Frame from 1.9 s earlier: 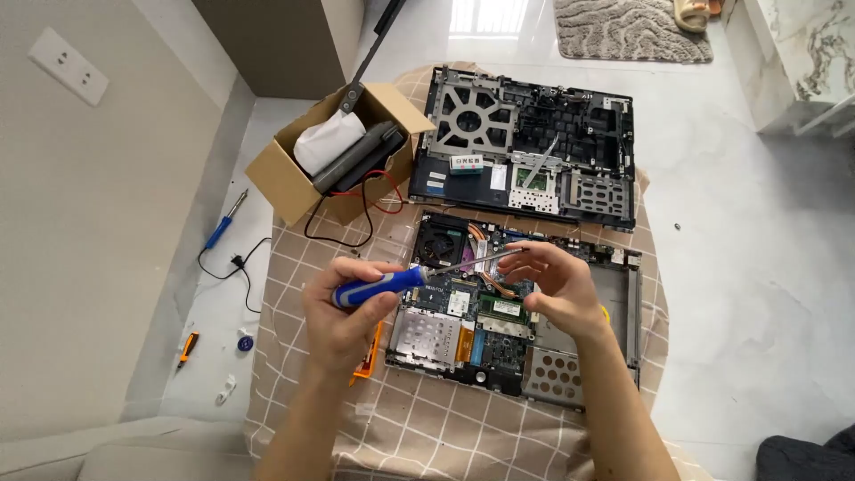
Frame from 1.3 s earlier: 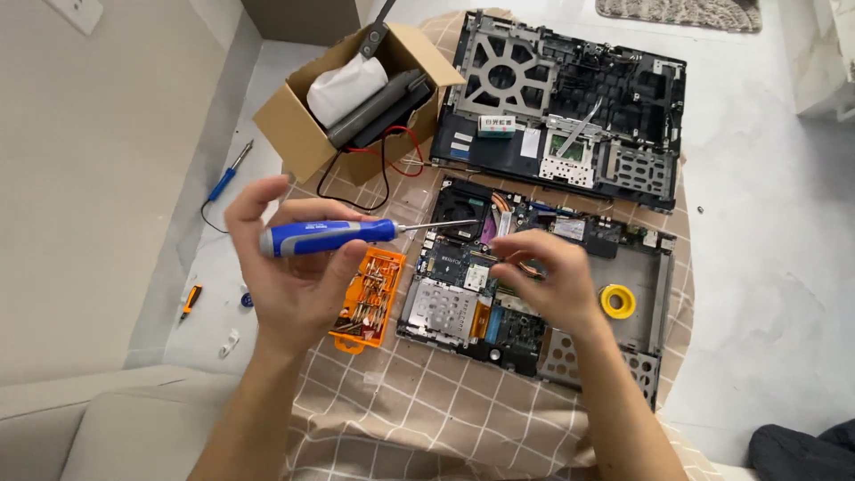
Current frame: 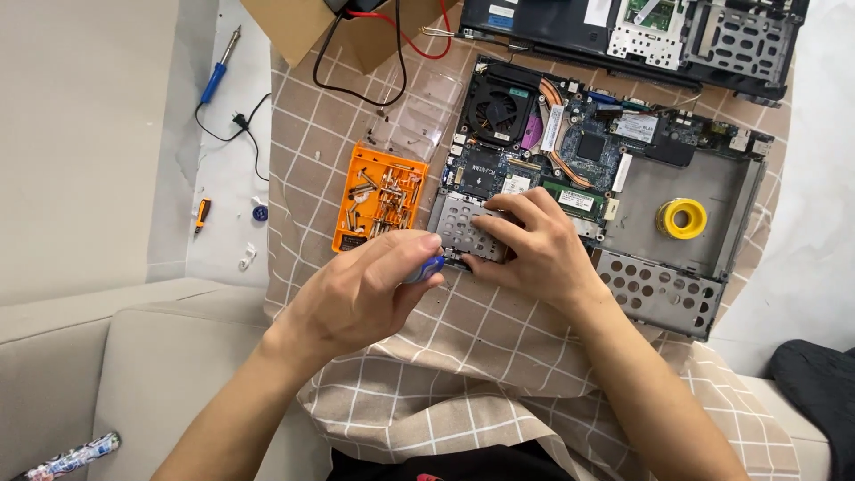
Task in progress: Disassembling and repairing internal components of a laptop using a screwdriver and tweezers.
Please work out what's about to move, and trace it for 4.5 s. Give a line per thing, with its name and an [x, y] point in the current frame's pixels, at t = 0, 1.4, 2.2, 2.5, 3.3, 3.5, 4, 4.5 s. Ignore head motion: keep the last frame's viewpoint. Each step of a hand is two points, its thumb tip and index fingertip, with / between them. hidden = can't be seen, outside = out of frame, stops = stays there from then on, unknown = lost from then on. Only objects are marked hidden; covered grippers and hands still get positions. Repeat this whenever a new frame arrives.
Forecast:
left hand: [436, 275]/[431, 239] [445, 285]/[480, 244] [454, 287]/[475, 260] [460, 296]/[482, 269] [469, 331]/[501, 306] [456, 311]/[497, 308] [455, 305]/[486, 287] [433, 290]/[471, 263]
right hand: [469, 252]/[475, 221] [447, 266]/[447, 241] [447, 274]/[452, 248] [444, 276]/[447, 239] [446, 281]/[449, 234] [441, 273]/[443, 241] [464, 263]/[462, 239] [456, 269]/[454, 226]

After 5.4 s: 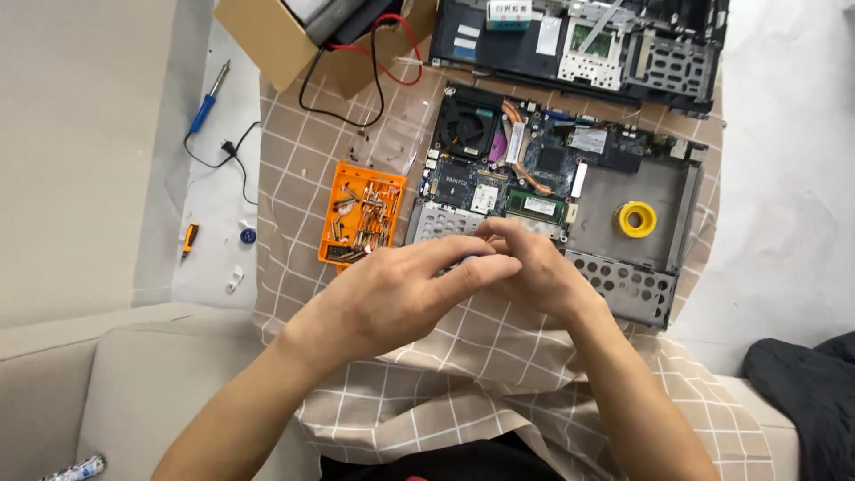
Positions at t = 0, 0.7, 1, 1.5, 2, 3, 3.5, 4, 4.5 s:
blue and grey screwdriver: [470, 259] [473, 220] [469, 217] [438, 247] [454, 231] [349, 233] [389, 264] [403, 264] [406, 266]
left hand: [465, 285]/[514, 259] [469, 234]/[481, 192] [461, 231]/[480, 191] [424, 271]/[358, 211] [432, 284]/[327, 201] [364, 238]/[281, 176] [404, 268]/[394, 235] [414, 268]/[409, 237] [415, 272]/[420, 239]
right hand: [485, 278]/[483, 232] [494, 223]/[509, 186] [487, 227]/[503, 192] [582, 237]/[662, 152] [606, 230]/[700, 141] [433, 256]/[433, 212] [437, 261]/[433, 215] [429, 270]/[420, 249] [420, 266]/[423, 263]

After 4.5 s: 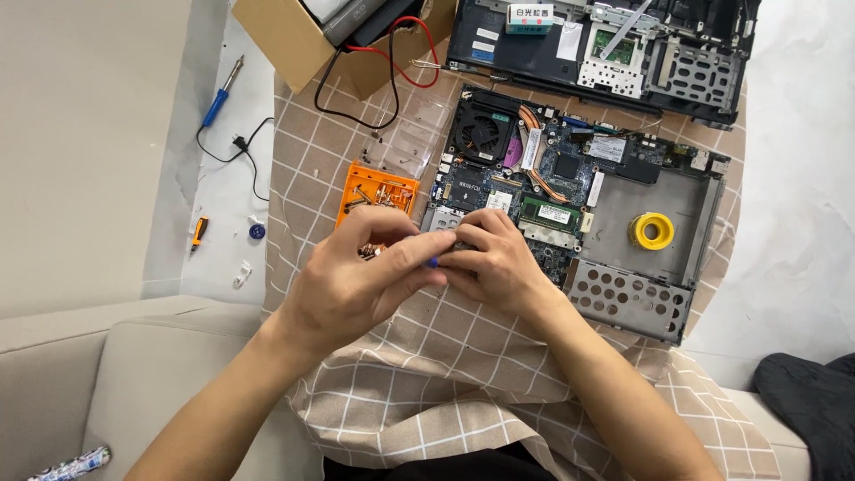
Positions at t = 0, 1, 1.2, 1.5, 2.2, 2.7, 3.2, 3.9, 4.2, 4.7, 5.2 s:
blue and grey screwdriver: [433, 262] [446, 255] [415, 243] [363, 203] [511, 254] [519, 264] [506, 247] [405, 227] [394, 226] [377, 220] [386, 201]
left hand: [441, 268]/[447, 234] [444, 259]/[464, 223] [407, 257]/[396, 216] [262, 207]/[254, 173] [511, 281]/[491, 263] [508, 299]/[494, 276] [496, 278]/[482, 260] [398, 246]/[368, 243] [380, 245]/[358, 241] [367, 246]/[343, 232] [375, 204]/[354, 180]
right hand: [438, 263]/[441, 260] [441, 265]/[448, 256] [458, 252]/[468, 245] [620, 216]/[618, 204] [644, 188]/[663, 132] [660, 201]/[706, 141] [635, 190]/[679, 116] [488, 242]/[497, 219] [465, 268]/[493, 222] [477, 275]/[497, 226] [481, 267]/[512, 210]

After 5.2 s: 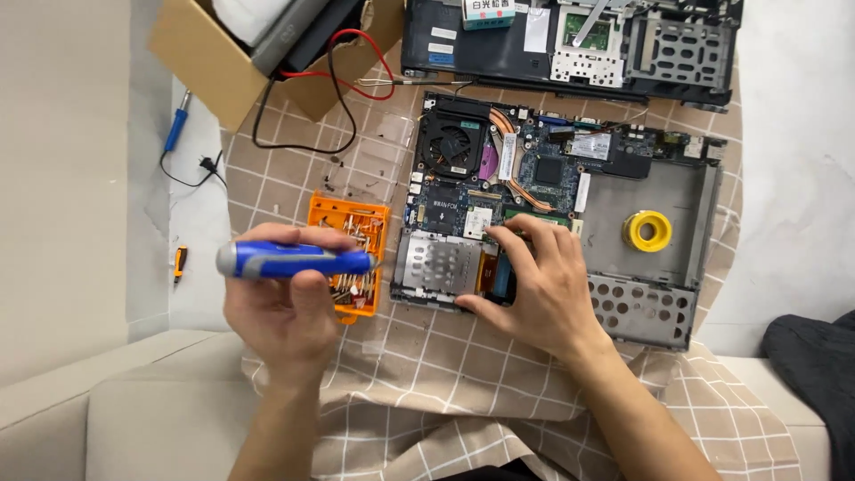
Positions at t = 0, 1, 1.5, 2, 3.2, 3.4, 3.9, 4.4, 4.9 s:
blue and grey screwdriver: [327, 262] [438, 243] [355, 258] [320, 296] [355, 324] [353, 327] [336, 324] [372, 301] [371, 309]
left hand: [309, 277]/[291, 236] [462, 266]/[424, 224] [368, 275]/[321, 251] [335, 310]/[282, 289] [377, 336]/[348, 302] [376, 337]/[350, 304] [365, 335]/[336, 294] [394, 315]/[372, 274] [401, 319]/[378, 282]
right hand: [461, 293]/[488, 229] [478, 270]/[485, 239] [467, 268]/[479, 241] [419, 284]/[419, 228] [426, 293]/[422, 273] [431, 290]/[424, 270] [428, 277]/[431, 263] [424, 288]/[431, 281] [415, 288]/[412, 271]

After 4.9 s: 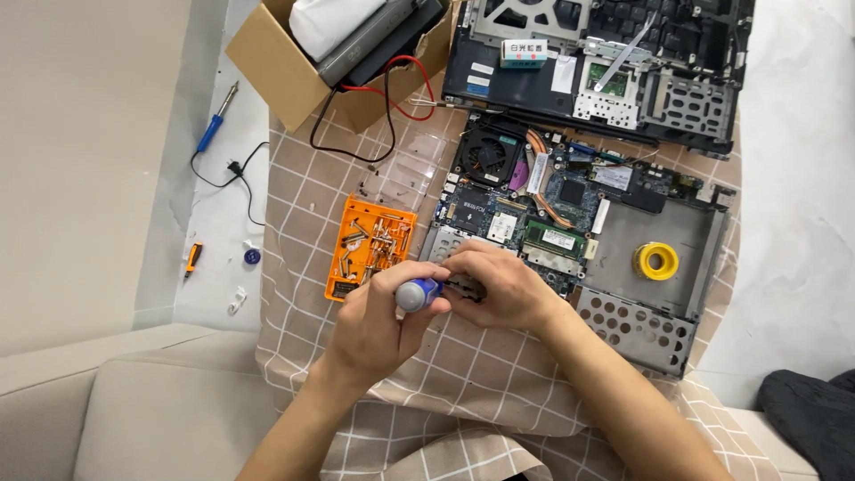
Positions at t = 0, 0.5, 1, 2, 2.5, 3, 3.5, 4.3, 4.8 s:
blue and grey screwdriver: [423, 290] [429, 294] [435, 283] [459, 308] [466, 361] [433, 333] [502, 454] outside outside
left hand: [450, 300]/[430, 269] [455, 305]/[439, 271] [454, 297]/[449, 264] [457, 329]/[477, 296] [486, 363]/[489, 336] [452, 347]/[464, 318] [528, 477]/[539, 476] outside outside
right hand: [444, 290]/[445, 273] [445, 286]/[448, 270] [443, 284]/[443, 262] [450, 318]/[438, 290] [462, 315]/[463, 307] [529, 289]/[516, 269] [605, 351]/[642, 282] [818, 459]/outside [760, 438]/[723, 401]

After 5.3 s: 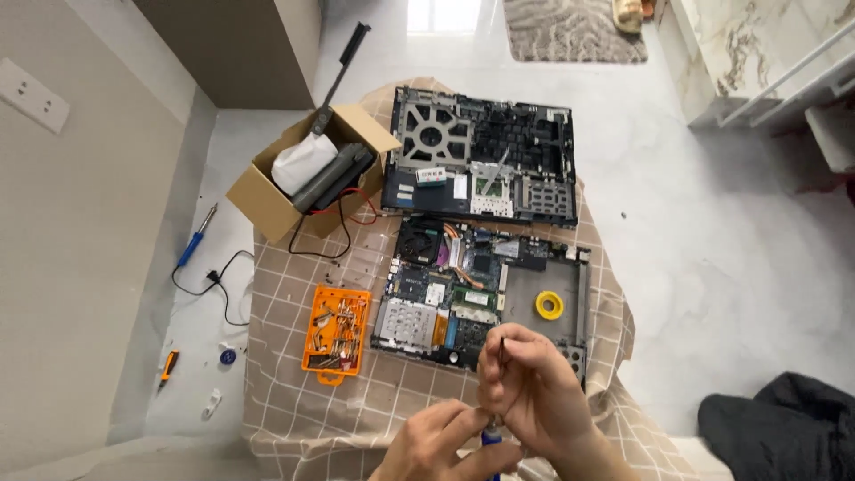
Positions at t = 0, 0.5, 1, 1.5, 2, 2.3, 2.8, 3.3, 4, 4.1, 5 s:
blue and grey screwdriver: [492, 430] [490, 429] [485, 432] [492, 390] [530, 258] [527, 276] [524, 299] [528, 292] [523, 304] [519, 302] [536, 287]
left hand: [510, 452]/[514, 452] [503, 445]/[513, 443] [510, 460]/[514, 453] [499, 404]/[510, 388] [496, 198]/[492, 186] [494, 195]/[480, 183] [488, 188]/[491, 180] [472, 243]/[471, 241] [474, 249]/[470, 247] [473, 247]/[469, 245] [471, 241]/[470, 240]
right hand: [512, 345]/[496, 345] [518, 345]/[503, 345] [502, 348]/[494, 349] [504, 285]/[498, 299] [543, 207]/[540, 208] [512, 224]/[504, 224] [505, 241]/[495, 245] [519, 233]/[507, 231] [516, 241]/[508, 240] [516, 242]/[506, 240] [546, 221]/[533, 209]

